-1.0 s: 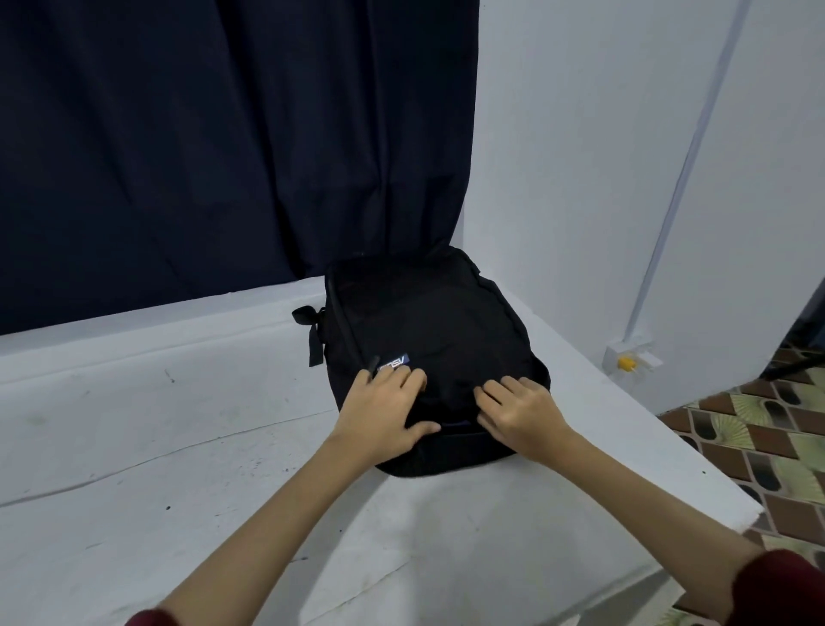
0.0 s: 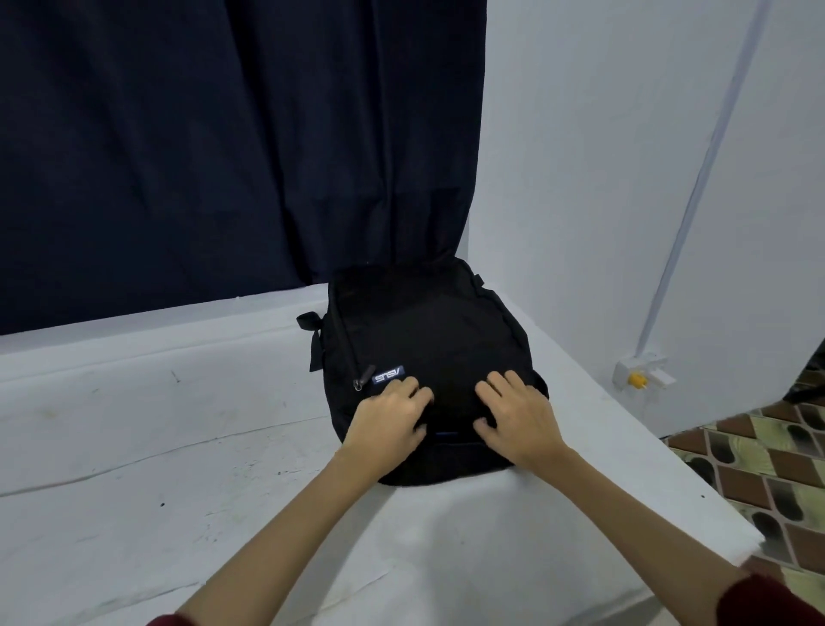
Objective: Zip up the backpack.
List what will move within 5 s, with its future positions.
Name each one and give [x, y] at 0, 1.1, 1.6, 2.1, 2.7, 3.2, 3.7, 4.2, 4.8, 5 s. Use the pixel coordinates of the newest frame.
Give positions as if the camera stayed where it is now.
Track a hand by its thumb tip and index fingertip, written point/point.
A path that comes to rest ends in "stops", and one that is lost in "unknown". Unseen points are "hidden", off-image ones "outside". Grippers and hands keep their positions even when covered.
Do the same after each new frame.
black backpack: [429, 365] [422, 371] [423, 367] [426, 366] [427, 361] [425, 352] [424, 359] [436, 365] [402, 355] [361, 352]
left hand: [428, 429]/[429, 402] [350, 425]/[359, 420] [467, 441]/[477, 412] [507, 371]/[482, 370] [516, 354]/[492, 356] [504, 334]/[488, 322] [514, 333]/[494, 326] [393, 395]/[385, 376] [309, 354]/[297, 379] [223, 312]/[207, 347]
right hand: [486, 425]/[485, 400] [545, 402]/[545, 411] [539, 391]/[538, 400] [537, 327]/[531, 334] [518, 316]/[518, 321] [506, 292]/[500, 297] [486, 292]/[486, 295] [537, 361]/[502, 333] [499, 354]/[471, 342] [458, 323]/[432, 298]

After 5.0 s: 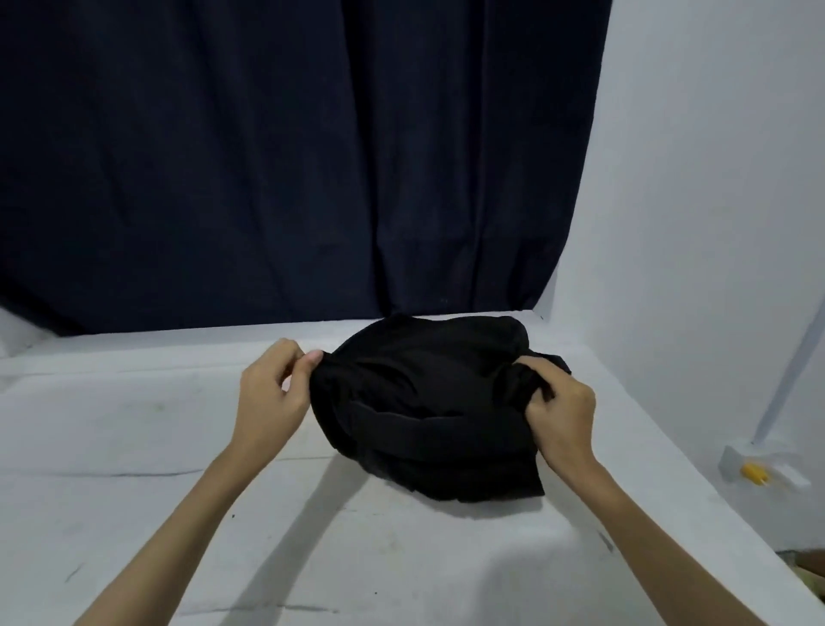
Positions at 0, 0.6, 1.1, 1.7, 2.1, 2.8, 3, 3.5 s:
black backpack: [434, 404] [290, 302] [303, 297] [303, 283] [282, 279] [287, 300] [283, 302] [295, 310]
left hand: [312, 348]/[295, 381] [175, 143]/[166, 174] [213, 202]/[216, 217] [224, 189]/[228, 205] [242, 200]/[245, 221] [254, 267]/[252, 268] [231, 259]/[226, 254] [225, 282]/[240, 301]
right hand: [540, 386]/[514, 356] [381, 202]/[370, 202] [395, 202]/[396, 202] [378, 187]/[379, 190] [312, 195]/[318, 208] [323, 254]/[333, 258] [329, 242]/[345, 252] [367, 252]/[361, 265]

